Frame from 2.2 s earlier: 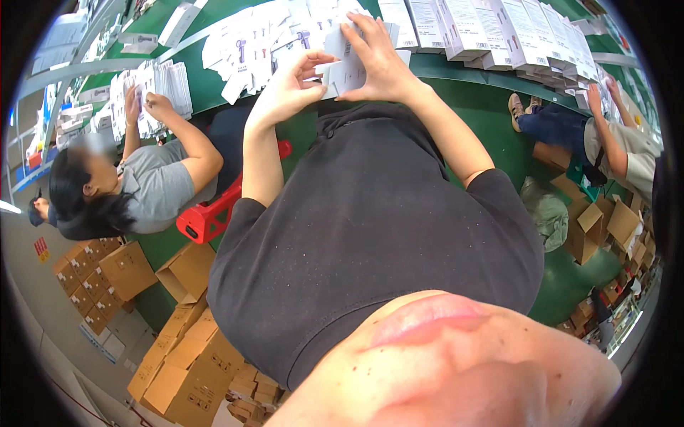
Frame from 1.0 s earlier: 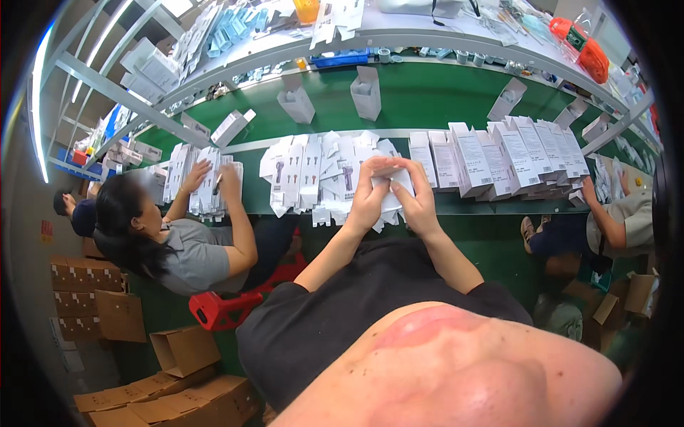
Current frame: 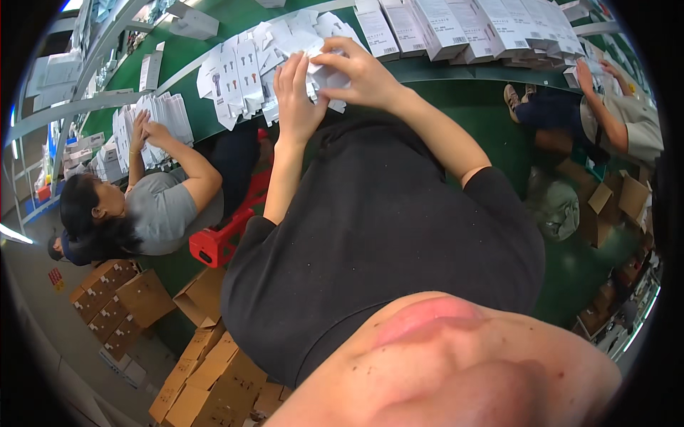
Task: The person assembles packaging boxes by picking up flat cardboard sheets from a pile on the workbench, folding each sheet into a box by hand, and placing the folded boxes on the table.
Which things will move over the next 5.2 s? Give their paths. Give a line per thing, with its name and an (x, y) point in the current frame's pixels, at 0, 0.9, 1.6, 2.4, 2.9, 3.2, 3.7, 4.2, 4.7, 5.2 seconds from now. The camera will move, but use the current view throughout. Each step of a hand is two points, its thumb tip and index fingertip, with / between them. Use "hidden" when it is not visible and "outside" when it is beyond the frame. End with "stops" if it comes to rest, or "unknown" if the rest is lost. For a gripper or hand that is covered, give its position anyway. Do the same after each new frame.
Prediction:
white cardboard box: hidden (307, 67) (307, 67) (307, 67) (286, 90) (288, 91) (335, 58) (307, 70) (307, 95) (302, 74)
left hand: (324, 88)/(306, 56) (263, 399)/outside outside (125, 295)/(69, 296) (314, 99)/(313, 73) (310, 104)/(317, 80) (325, 89)/(326, 66) (300, 99)/(306, 77) (305, 108)/(277, 45) (317, 60)/(305, 33)
right hand: (325, 91)/(315, 59) (348, 63)/(349, 39) (378, 59)/(383, 37) (389, 57)/(395, 37) (386, 66)/(390, 39) (387, 67)/(388, 41) (339, 95)/(328, 36) (332, 107)/(295, 41) (326, 107)/(327, 45) (321, 61)/(309, 40)

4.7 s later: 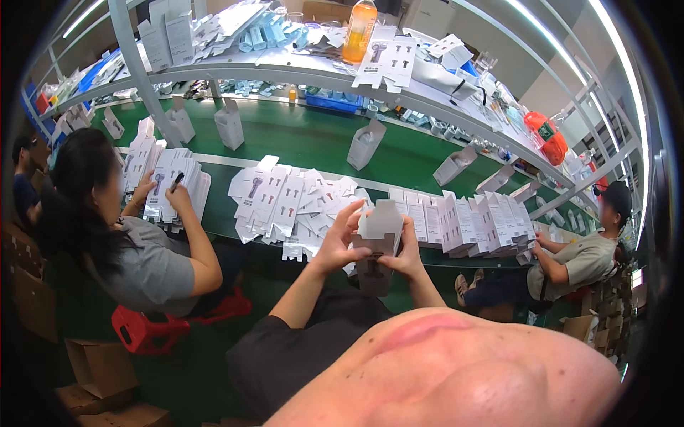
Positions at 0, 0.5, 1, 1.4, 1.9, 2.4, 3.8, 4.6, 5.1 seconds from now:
white cardboard box: (376, 246) (372, 230) (384, 230) (374, 247) (427, 220) (436, 221) stops
white cardboard box: hidden hidden (256, 192) (256, 192) (260, 197) (291, 198) (387, 230) (377, 238) (376, 230)
left hand: (369, 255)/(361, 200) (370, 224)/(369, 201) (374, 235)/(377, 231) (361, 260)/(366, 230) (268, 232)/(261, 206) (285, 232)/(288, 212) (373, 228)/(379, 208) (372, 270)/(366, 222) (354, 254)/(358, 227)
right hand: (378, 260)/(388, 217) (384, 226)/(379, 208) (388, 234)/(386, 212) (368, 260)/(379, 230) (414, 246)/(420, 230) (383, 245)/(390, 224) (388, 232)/(386, 216) (389, 243)/(382, 221) (375, 255)/(387, 228)

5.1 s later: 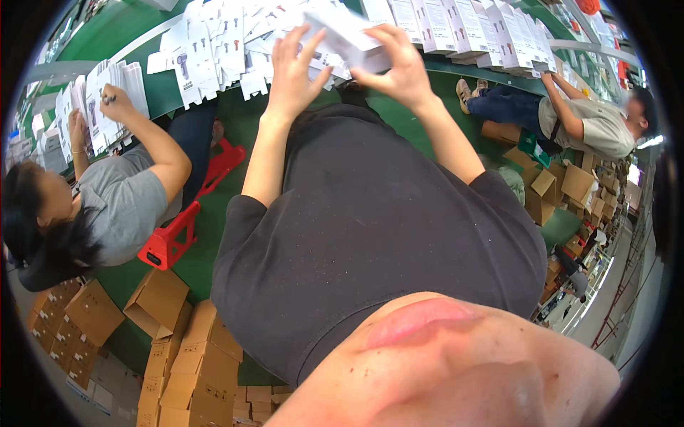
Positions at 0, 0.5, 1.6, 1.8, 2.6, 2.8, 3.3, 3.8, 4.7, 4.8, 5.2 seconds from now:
white cardboard box: (348, 38) (408, 14) (413, 15) (413, 15) (413, 15) (413, 15) (413, 15) hidden hidden hidden hidden
white cardboard box: (198, 59) (195, 63) (336, 50) (339, 50) (358, 46) (363, 47) (353, 53) (389, 15) stops
pile of flat box sheets: (246, 45) (246, 45) (246, 45) (246, 45) (246, 45) (246, 45) (246, 45) (246, 45) (271, 35) (276, 34) (277, 31)
white cardboard box: hidden hidden hidden hidden hidden hidden hidden (194, 54) (242, 48) (256, 44) (271, 34)
left hand: (330, 70)/(327, 37) (205, 96)/(194, 72) (307, 51)/(295, 14) (334, 76)/(309, 13) (348, 49)/(360, 40) (347, 54)/(350, 42) (341, 78)/(336, 35) (231, 49)/(226, 41) (222, 37)/(199, 47) (231, 33)/(208, 43) (273, 52)/(244, 37)
right hand: (357, 69)/(367, 32) (394, 56)/(401, 42) (340, 76)/(356, 14) (351, 71)/(362, 11) (372, 39)/(358, 25) (370, 52)/(361, 23) (348, 77)/(356, 34) (383, 54)/(390, 40) (312, 30)/(327, 17) (298, 26)/(323, 13) (304, 16)/outside

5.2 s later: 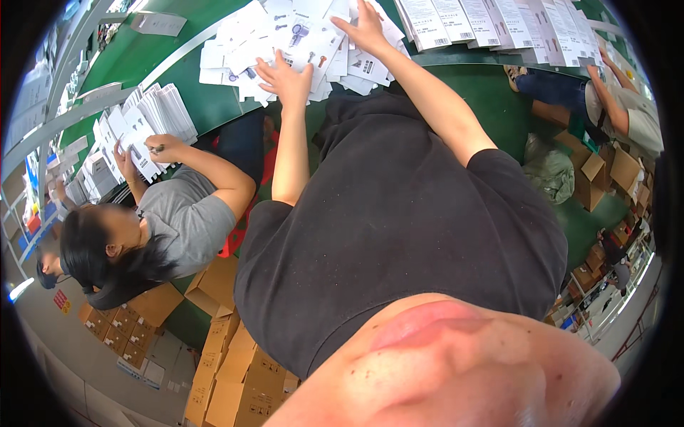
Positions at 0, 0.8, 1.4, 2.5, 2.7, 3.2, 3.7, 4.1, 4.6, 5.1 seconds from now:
pile of flat box sheets: (305, 45) (289, 58) stops
white cardboard box: (299, 45) (343, 65) (489, 162) (445, 198) (397, 197) (356, 146) (492, 20) stops
white cardboard box: hidden hidden (317, 37) (317, 37) (317, 37) (317, 37) (314, 47) (319, 62) (372, 79) (373, 95)
left hand: (306, 63)/(273, 52) (319, 105)/(325, 95) (427, 136)/(416, 109) (413, 146)/(426, 130) (376, 142)/(377, 134) (364, 123)/(349, 96) (327, 101)/(319, 56) (318, 106)/(324, 86) (348, 111)/(341, 93) (334, 94)/(314, 44)
right hand: (328, 23)/outside (402, 80)/(405, 62) (433, 154)/(448, 114) (431, 126)/(420, 103) (396, 136)/(384, 107) (376, 139)/(393, 102) (468, 42)/(483, 28) (387, 110)/(388, 89) (363, 113)/(379, 49) (373, 105)/(367, 39)

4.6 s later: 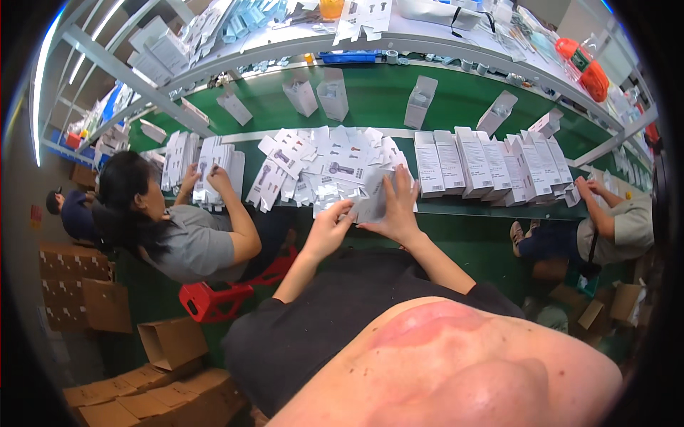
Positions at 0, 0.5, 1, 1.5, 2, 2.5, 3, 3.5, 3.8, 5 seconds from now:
white cardboard box: (374, 195) (367, 197) (380, 182) (393, 188) (400, 188) (451, 158) stops
white cardboard box: (344, 163) (344, 163) (344, 163) (344, 163) (344, 163) (352, 166) (353, 155) (359, 184) (357, 191) (386, 183)
left hand: (351, 215)/(352, 202) (343, 187)/(345, 157) (381, 181)/(379, 154) (385, 193)/(386, 187) (394, 220)/(398, 188) (380, 192)/(363, 162) (358, 185)/(357, 164) (341, 197)/(341, 174) (342, 182)/(337, 160) (379, 193)/(381, 186)
right hand: (362, 225)/(385, 176) (369, 212)/(378, 166) (391, 176)/(389, 159) (398, 189)/(396, 168) (400, 214)/(410, 188) (427, 200)/(432, 197) (392, 202)/(398, 194) (356, 213)/(362, 159) (360, 215)/(362, 176) (391, 187)/(387, 166)

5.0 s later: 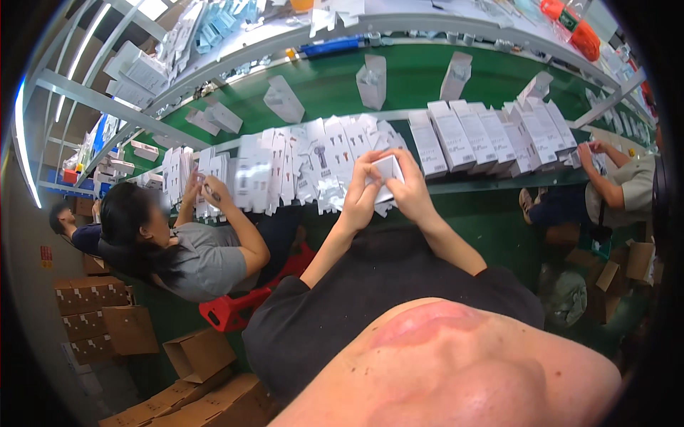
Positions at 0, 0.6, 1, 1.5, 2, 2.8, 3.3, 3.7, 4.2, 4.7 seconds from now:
white cardboard box: (385, 174) (490, 155) hidden hidden hidden hidden hidden hidden hidden hidden
white cardboard box: (254, 171) (254, 171) (334, 158) (346, 175) (368, 182) (395, 191) (393, 175) (387, 177) (404, 181) (510, 144)
left hand: (379, 183)/(380, 176) (350, 178)/(348, 165) (331, 176)/(325, 159) (339, 205)/(354, 187) (354, 203)/(358, 184) (387, 183)/(355, 142) (381, 185)/(371, 149) (381, 171)/(385, 152) (405, 212)/(384, 155) (342, 168)/(328, 147)
right hand: (390, 176)/(384, 154) (480, 153)/(495, 137) (501, 166)/(505, 161) (392, 218)/(394, 206) (371, 210)/(374, 153) (402, 171)/(392, 158) (401, 165)/(396, 153) (396, 171)/(394, 154) (405, 178)/(407, 158) (498, 157)/(510, 147)

